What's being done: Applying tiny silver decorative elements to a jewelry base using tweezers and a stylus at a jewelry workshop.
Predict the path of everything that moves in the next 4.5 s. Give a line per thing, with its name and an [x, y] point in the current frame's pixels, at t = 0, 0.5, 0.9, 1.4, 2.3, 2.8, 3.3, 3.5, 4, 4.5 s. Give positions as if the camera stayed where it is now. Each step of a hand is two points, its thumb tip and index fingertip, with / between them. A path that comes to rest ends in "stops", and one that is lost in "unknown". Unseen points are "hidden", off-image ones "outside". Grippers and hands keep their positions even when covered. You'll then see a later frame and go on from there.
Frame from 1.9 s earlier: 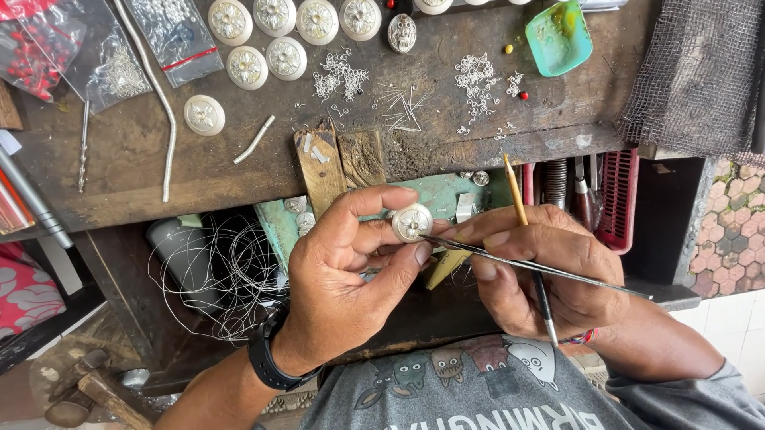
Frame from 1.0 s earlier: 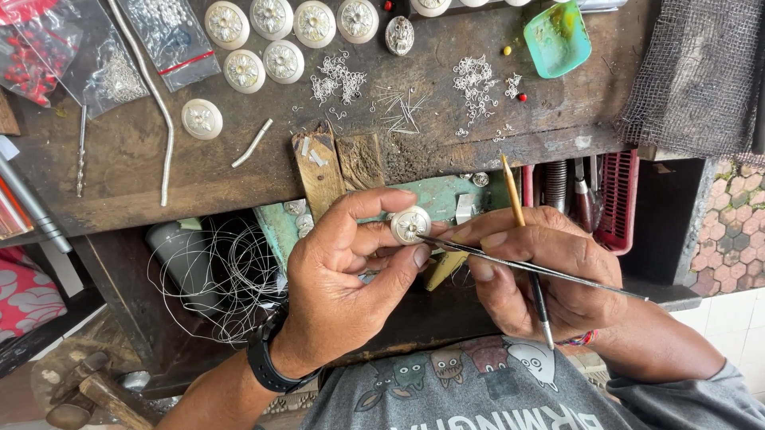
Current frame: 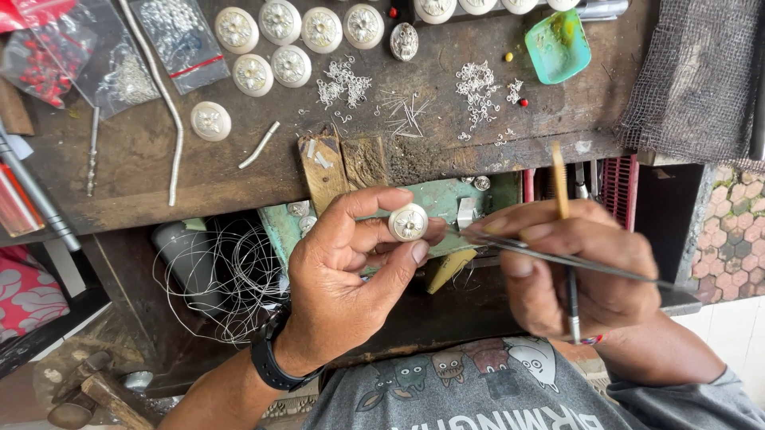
round silver jewelry base: [408, 222] [398, 217] [410, 215] [417, 213] [400, 210] [393, 210] stops
metal tweezers: [571, 260] [724, 214] [675, 193] [640, 136] [495, 129] [409, 98] [395, 99] stops
thin wooden stylus brush with black grip: [567, 242] [719, 208] [696, 185] [651, 131] [502, 119] [415, 99] [402, 101] stops
left hand: [422, 246]/[405, 201] [419, 244]/[400, 194] [428, 243]/[410, 193] [439, 233]/[417, 191] [413, 233]/[406, 193] [405, 232]/[397, 193] stops
right hand: [520, 250]/[537, 242] [662, 205]/[706, 193] [635, 176]/[654, 173] [608, 131]/[620, 114] [455, 127]/[470, 120] [377, 105]/[374, 87] [364, 103]/[361, 89] stops

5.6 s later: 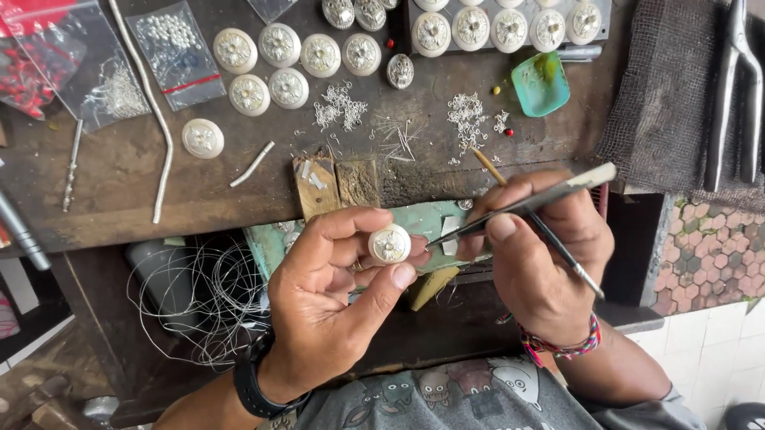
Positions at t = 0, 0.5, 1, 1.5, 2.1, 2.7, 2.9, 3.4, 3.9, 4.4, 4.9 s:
round silver jewelry base: [390, 244] [361, 228] [357, 229] [356, 227] [365, 223] [350, 222] [355, 221] [391, 222] stops
metal tweezers: [524, 205] [542, 296] [484, 320] [506, 298] [493, 227] [393, 203] [417, 211] [648, 115] [612, 125] [598, 132] [607, 128]
thin wooden stylus brush with black grip: [538, 223] [555, 260] [492, 292] [510, 276] [510, 212] [412, 194] [434, 200] [646, 122] [607, 130] [596, 130] [604, 131]
left hand: [405, 269]/[386, 223] [381, 257]/[361, 210] [376, 255]/[353, 208] [378, 252]/[351, 207] [384, 247]/[365, 205] [369, 247]/[351, 202] [374, 246]/[353, 202] [406, 237]/[387, 200] stops
right hand: [500, 218]/[505, 206] [505, 258]/[487, 233] [449, 299]/[460, 288] [471, 284]/[476, 280] [466, 204]/[473, 200] [380, 226]/[381, 179] [402, 207]/[401, 183] [608, 112]/[632, 103] [569, 128]/[587, 111] [567, 124]/[569, 115] [569, 125]/[578, 114]

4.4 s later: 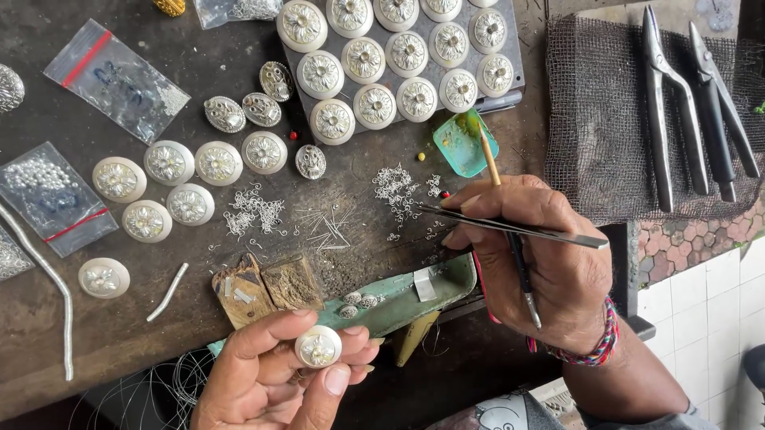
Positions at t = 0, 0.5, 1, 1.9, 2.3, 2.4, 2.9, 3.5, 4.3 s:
round silver jewelry base: [318, 346] [318, 346] [317, 350] [299, 362] [298, 364] [297, 364] [305, 355] [307, 353] [289, 368]
metal tweezers: [512, 227] [521, 217] [506, 250] [318, 288] [319, 287] [317, 286] [472, 279] [520, 242] [263, 283]
thin wooden stylus brush with black grip: [509, 225] [519, 221] [507, 246] [320, 281] [322, 281] [321, 281] [472, 270] [521, 244] [266, 286]
left hand: [339, 363]/[313, 320] [339, 363]/[313, 320] [338, 364]/[313, 326] [312, 385]/[303, 338] [313, 389]/[300, 340] [313, 390]/[300, 339] [324, 375]/[301, 330] [327, 375]/[305, 330] [296, 397]/[295, 339]
right hand: [478, 218]/[478, 211] [483, 215]/[489, 205] [457, 242]/[477, 228] [290, 284]/[283, 270] [292, 282]/[281, 269] [292, 282]/[281, 269] [423, 264]/[434, 251] [477, 229]/[493, 219] [233, 288]/[247, 290]

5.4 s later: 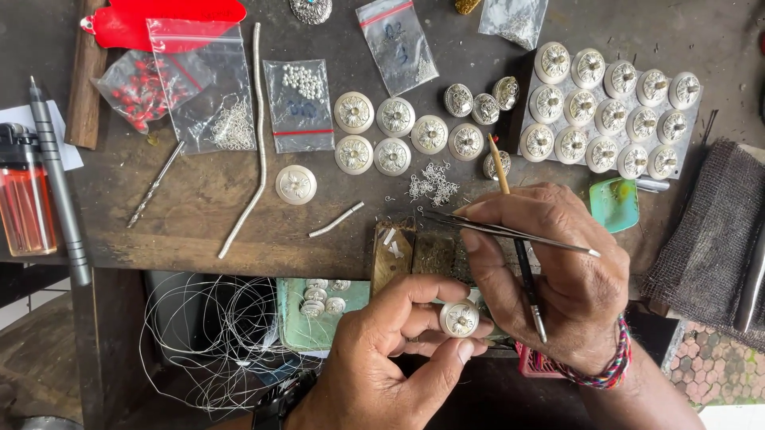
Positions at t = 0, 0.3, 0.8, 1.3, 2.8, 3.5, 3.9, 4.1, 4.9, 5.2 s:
metal tweezers: [510, 233] [507, 233] [510, 276] [538, 254] [524, 235] [515, 237] [512, 238] [512, 239] [514, 246] [598, 326]
thin wooden stylus brush with black grip: [518, 238] [513, 237] [513, 258] [546, 252] [532, 248] [523, 249] [520, 249] [519, 248] [522, 254] [604, 317]
left hand: [466, 345]/[466, 296] [467, 345]/[462, 295] [469, 350]/[466, 299] [471, 351]/[466, 299] [474, 348]/[465, 299] [475, 352]/[463, 302] [473, 352]/[464, 300] [473, 352]/[463, 300] [474, 353]/[463, 301] [482, 364]/[464, 306]
right hand: [474, 230]/[479, 212] [475, 228]/[474, 214] [514, 296]/[471, 246] [491, 247]/[501, 233] [491, 235]/[495, 219] [483, 236]/[487, 222] [480, 234]/[487, 222] [482, 232]/[484, 223] [485, 240]/[486, 230] [566, 305]/[559, 295]

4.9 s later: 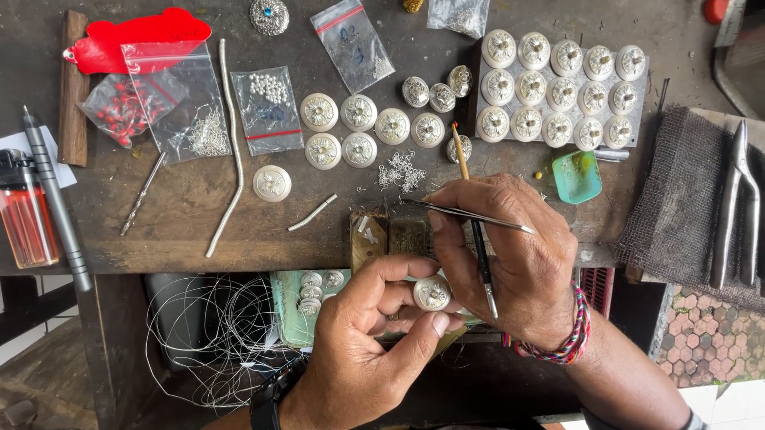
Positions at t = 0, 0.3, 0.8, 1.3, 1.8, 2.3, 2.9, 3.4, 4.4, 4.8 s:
round silver jewelry base: [432, 293] [431, 296] [422, 286] [418, 282] [408, 278] stops
metal tweezers: [469, 215] [543, 277] [559, 378] [560, 375] [514, 407] [504, 397] [498, 395] stops
thin wooden stylus brush with black grip: [476, 222] [548, 269] [553, 349] [560, 353] [519, 379] [508, 370] stops
left hand: [445, 319]/[433, 274] [448, 325]/[431, 276] [441, 312]/[418, 266] [438, 306]/[411, 262] [431, 297]/[401, 261] [427, 297]/[397, 259] stops
right hand: [443, 213]/[441, 203] [514, 262]/[508, 253] [531, 357]/[516, 346] [531, 363]/[525, 347] [475, 385]/[495, 363] [468, 379]/[481, 355] [462, 383]/[477, 357] [460, 383]/[475, 360] [462, 380]/[482, 362] [460, 377]/[478, 356]

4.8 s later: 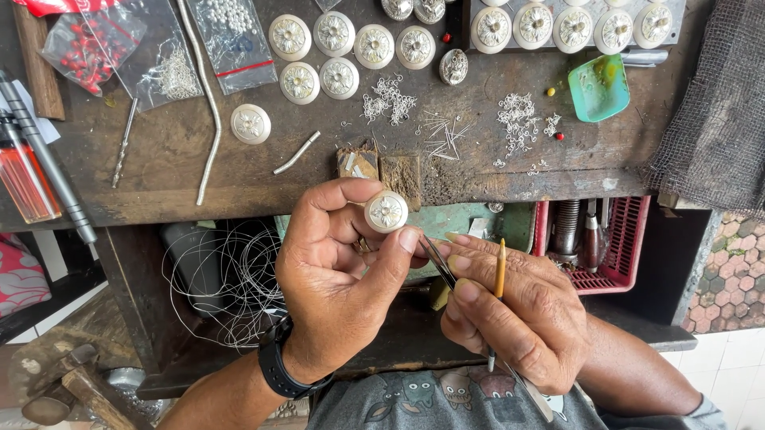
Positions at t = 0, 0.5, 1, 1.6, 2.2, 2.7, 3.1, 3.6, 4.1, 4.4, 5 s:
round silver jewelry base: [386, 211] [385, 212] [387, 212] [388, 213] [400, 217] [401, 217] [403, 218] [420, 222] [435, 230] stops
metal tweezers: [486, 327] [483, 327] [485, 328] [485, 328] [544, 279] [547, 279] [547, 279] [578, 286] [564, 289] stops
thin wooden stylus brush with black grip: [496, 306] [493, 306] [493, 306] [495, 306] [535, 268] [537, 270] [538, 271] [569, 277] [555, 278] stops
left hand: [412, 232]/[376, 196] [411, 232]/[375, 196] [411, 233]/[377, 197] [412, 233]/[377, 197] [421, 237]/[389, 198] [424, 239]/[391, 197] [426, 240]/[392, 199] [432, 249]/[420, 195] [440, 257]/[439, 202] stops
right hand: [451, 313]/[467, 290] [447, 312]/[463, 291] [448, 314]/[464, 292] [450, 316]/[466, 290] [498, 269]/[492, 274] [500, 273]/[496, 274] [502, 273]/[503, 263] [530, 277]/[536, 285] [521, 282]/[517, 286] [517, 281]/[513, 279] [513, 280]/[511, 282]

